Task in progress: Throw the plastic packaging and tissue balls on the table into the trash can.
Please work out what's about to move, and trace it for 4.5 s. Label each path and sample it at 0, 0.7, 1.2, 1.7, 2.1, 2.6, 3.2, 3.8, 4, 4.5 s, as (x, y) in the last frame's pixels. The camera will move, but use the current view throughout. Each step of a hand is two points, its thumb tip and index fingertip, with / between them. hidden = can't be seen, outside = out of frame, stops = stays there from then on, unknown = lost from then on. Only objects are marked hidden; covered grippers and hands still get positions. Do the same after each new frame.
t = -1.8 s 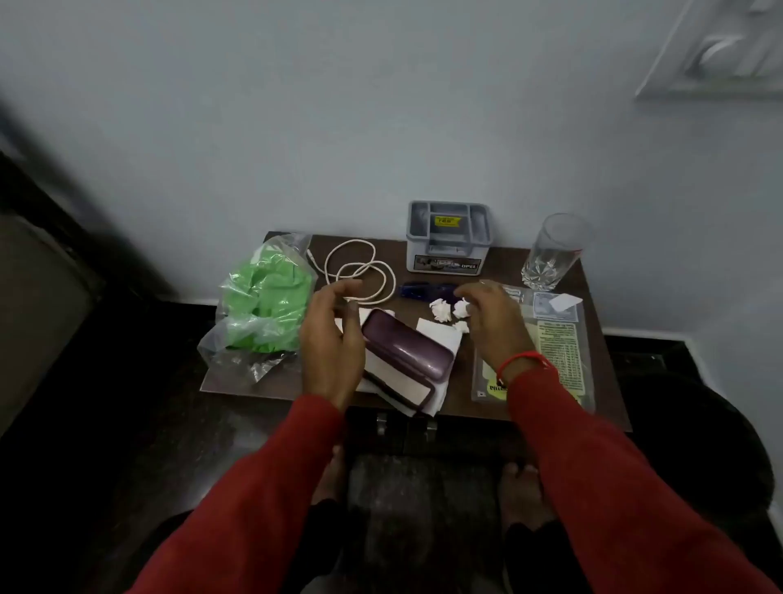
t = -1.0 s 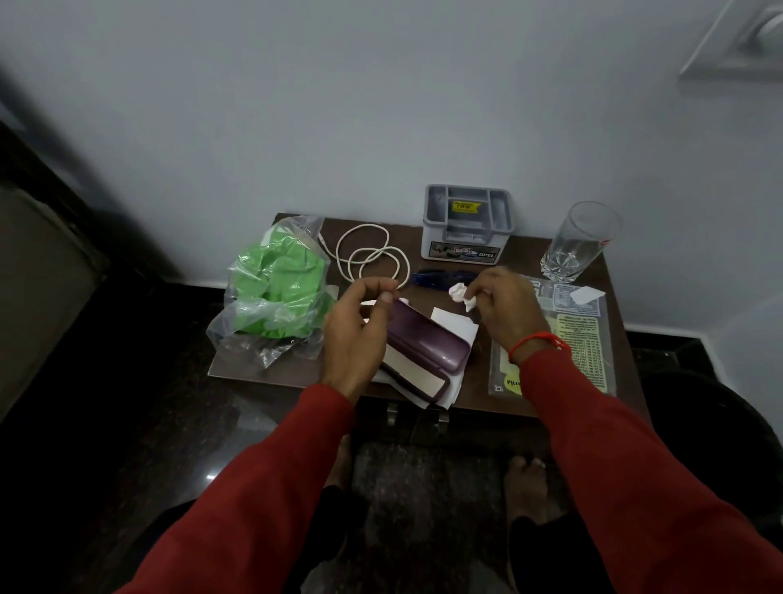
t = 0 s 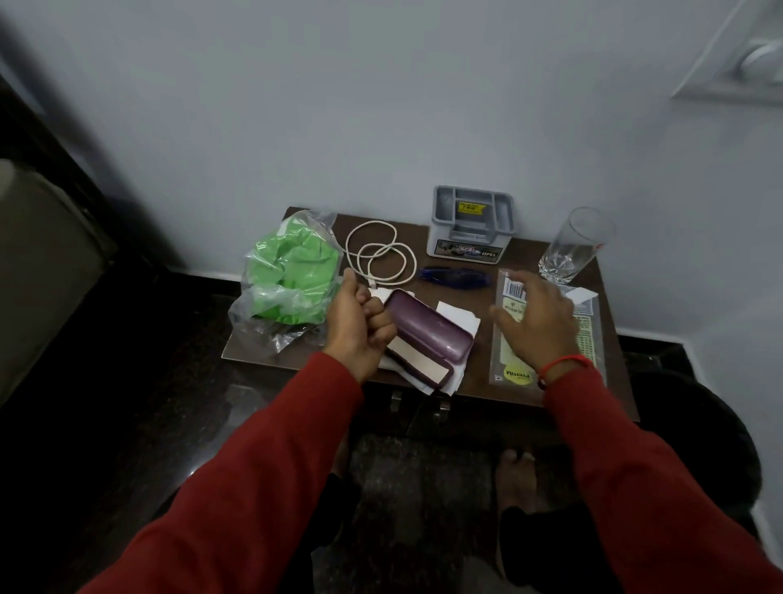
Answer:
crumpled white tissue balls: hidden (398, 317) (411, 321) hidden hidden hidden hidden hidden hidden (622, 328)
clear plastic packet with yellow label: (549, 334) (555, 317) (445, 274) (326, 269) (174, 240) (233, 243) (325, 254) (486, 276) (570, 297) (668, 374)
green and clear plastic bag: (289, 280) (289, 280) (289, 280) (289, 280) (289, 280) (301, 283) (411, 226) (526, 311) (616, 334) (773, 360)
left hand: (353, 271)/(360, 301) (398, 279)/(425, 285) (403, 252)/(455, 296) (307, 229)/(316, 246) (153, 208)/(156, 213) (207, 209)/(222, 219) (287, 211)/(303, 227) (486, 299)/(499, 308) (617, 307)/(592, 315) (624, 273)/(634, 300)
right hand: (492, 309)/(508, 279) (522, 333)/(532, 342) (454, 312)/(447, 308) (395, 282)/(377, 272) (270, 275)/(313, 213) (299, 280)/(289, 231) (434, 229)/(438, 182) (509, 340)/(526, 301) (585, 334)/(656, 289) (764, 356)/(782, 355)

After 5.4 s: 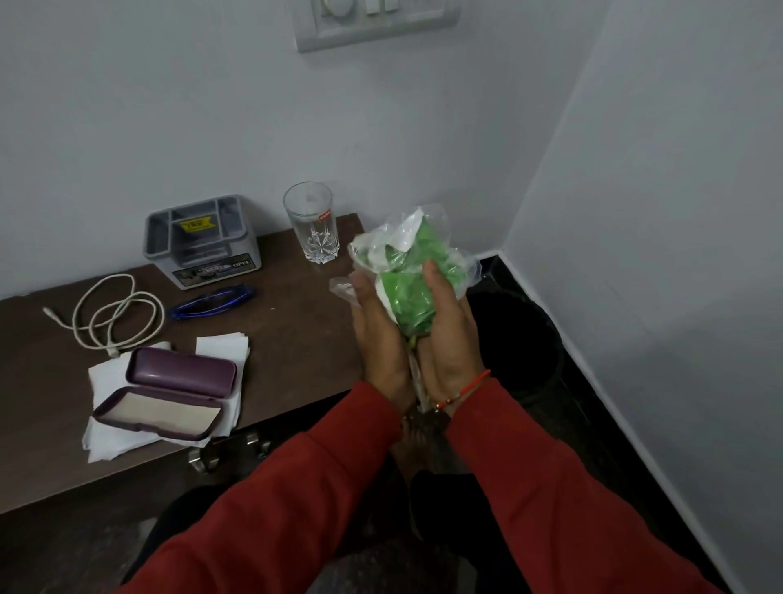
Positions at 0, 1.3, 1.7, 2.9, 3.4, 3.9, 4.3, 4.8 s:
clear plastic packet with yellow label: (373, 260) (480, 304) (501, 309) (499, 372) (502, 367) (503, 334) (485, 347) (483, 349)
green and clear plastic bag: (418, 276) (523, 270) (543, 273) hidden (467, 344) stops
left hand: (363, 268)/(386, 267) (447, 277)/(464, 285) (458, 306)/(467, 286) (474, 326)/(491, 341) (462, 328)/(471, 338) (482, 350)/(489, 355) (480, 351)/(479, 350) (468, 345)/(474, 345)
right hand: (425, 268)/(410, 258) (512, 270)/(505, 263) (536, 266)/(528, 268) unknown

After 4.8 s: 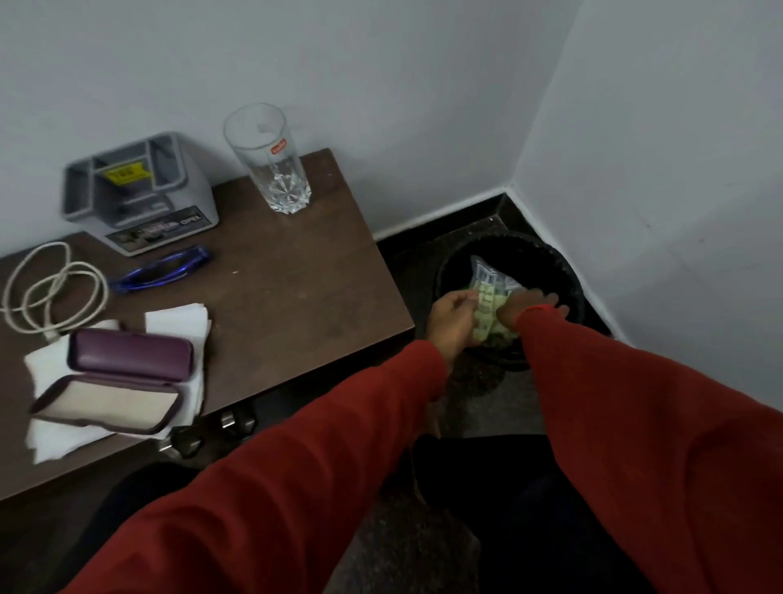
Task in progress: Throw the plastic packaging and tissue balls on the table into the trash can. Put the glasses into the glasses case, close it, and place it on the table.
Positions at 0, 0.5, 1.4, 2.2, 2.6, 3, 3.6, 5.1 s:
blue glasses: (161, 269) (161, 269) (161, 269) (161, 269) (161, 269) (161, 269) (125, 280) (44, 354)
purple glasses case: (119, 381) (119, 381) (119, 381) (119, 381) (119, 381) (118, 381) (42, 367) outside
left hand: (471, 299)/(479, 298) (459, 262)/(461, 239) outside outside outside outside outside/(11, 343) outside/(25, 321)
right hand: (493, 309)/(515, 299) (515, 192)/(499, 190) (89, 312)/(57, 295) (26, 292)/outside (75, 311)/(69, 301) (152, 339)/(153, 328) (78, 288)/(84, 295) outside/(5, 384)

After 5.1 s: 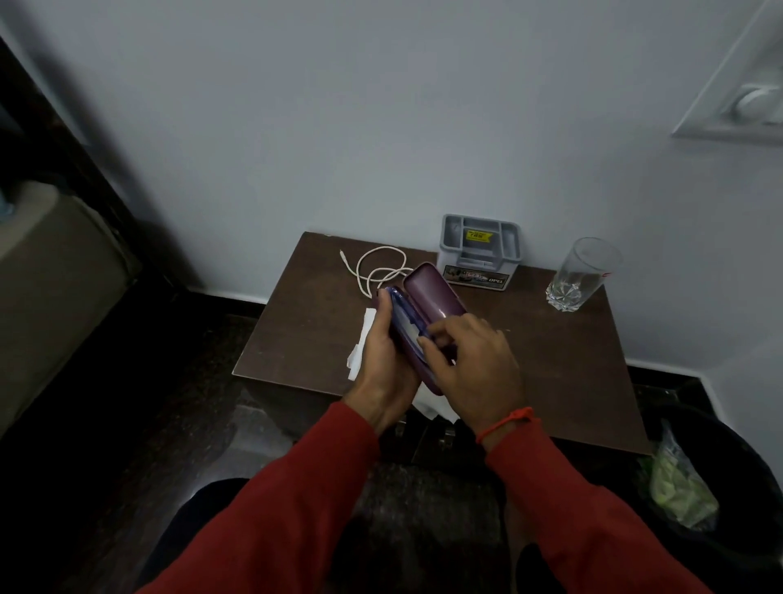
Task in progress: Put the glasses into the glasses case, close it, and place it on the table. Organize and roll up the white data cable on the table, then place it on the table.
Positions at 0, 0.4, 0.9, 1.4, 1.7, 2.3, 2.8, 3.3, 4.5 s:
purple glasses case: (425, 316) (423, 325) (412, 343) (448, 332) (473, 322) (498, 294) (466, 300) (477, 302) (477, 302)
white data cable: (379, 269) (379, 269) (379, 269) (379, 269) (379, 269) (379, 269) (379, 269) (383, 268) (508, 348)
left hand: (387, 292)/(431, 303) (367, 289)/(415, 296) (392, 286)/(412, 312) (429, 306)/(434, 310) (449, 322)/(450, 315) (413, 302)/(412, 290) (345, 277)/(349, 270) (314, 274)/(320, 265) (431, 298)/(441, 306)
right hand: (423, 339)/(429, 338) (471, 304)/(461, 303) (428, 350)/(419, 329) (448, 358)/(452, 317) (484, 349)/(482, 307) (510, 319)/(515, 281) (477, 294)/(474, 265) (359, 284)/(371, 272) (525, 301)/(516, 285)

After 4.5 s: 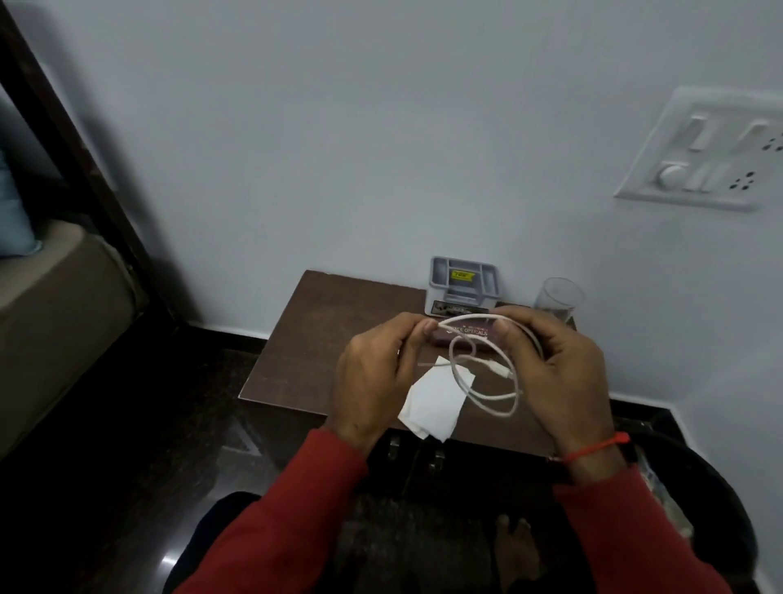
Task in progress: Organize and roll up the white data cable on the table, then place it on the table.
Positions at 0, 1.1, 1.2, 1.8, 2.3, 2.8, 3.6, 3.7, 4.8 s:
white data cable: (487, 361) (460, 321) (463, 336) (481, 346) (468, 333) (489, 330) (406, 334) (417, 314) (508, 311)
left hand: (425, 320)/(433, 328) (453, 291)/(472, 312) (449, 280)/(467, 312) (418, 249)/(441, 265) (445, 256)/(468, 264) (500, 288)/(542, 269) (360, 250)/(372, 243) (376, 266)/(394, 261) (497, 321)/(504, 383)
right hand: (499, 322)/(491, 310) (484, 297)/(468, 277) (474, 299)/(466, 282) (505, 318)/(503, 307) (516, 296)/(469, 301) (470, 325)/(468, 325) (437, 377)/(425, 382) (462, 339)/(448, 341) (522, 299)/(519, 291)

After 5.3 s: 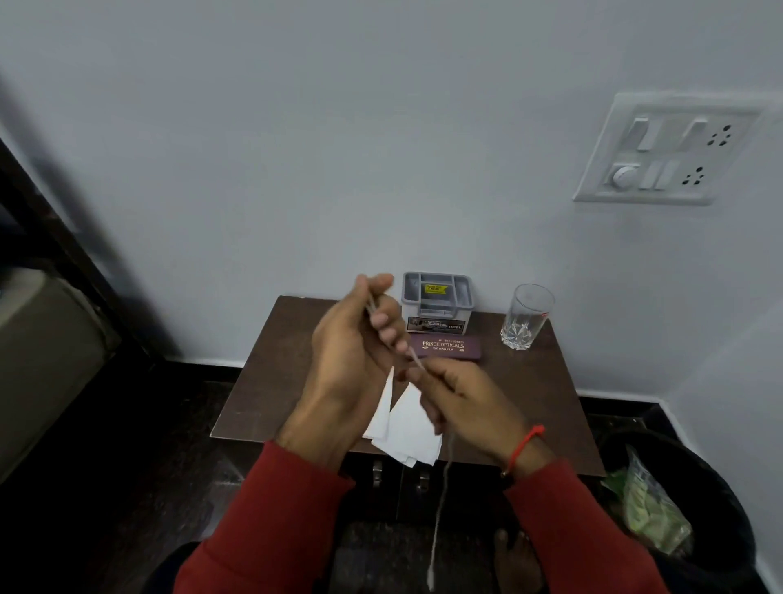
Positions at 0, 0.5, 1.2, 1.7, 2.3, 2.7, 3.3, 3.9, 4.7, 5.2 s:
white data cable: (404, 344) (435, 344) (376, 319) (421, 328) (354, 310) (447, 367) (437, 388) (404, 347) (409, 364) (416, 357)
left hand: (367, 278)/(396, 283) (414, 322)/(425, 389) (426, 332)/(415, 346) (426, 300)/(447, 325) (407, 322)/(386, 334) (450, 351)/(425, 410) (431, 328)/(404, 381) (384, 297)/(400, 342) (397, 332)/(412, 338) (396, 324)/(422, 335)
right hand: (409, 368)/(401, 386) (435, 341)/(433, 342) (412, 375)/(402, 375) (443, 337)/(424, 353) (408, 366)/(399, 361) (459, 349)/(459, 342) (468, 333)/(459, 335) (426, 350)/(415, 328) (435, 353)/(424, 336) (453, 340)/(439, 333)

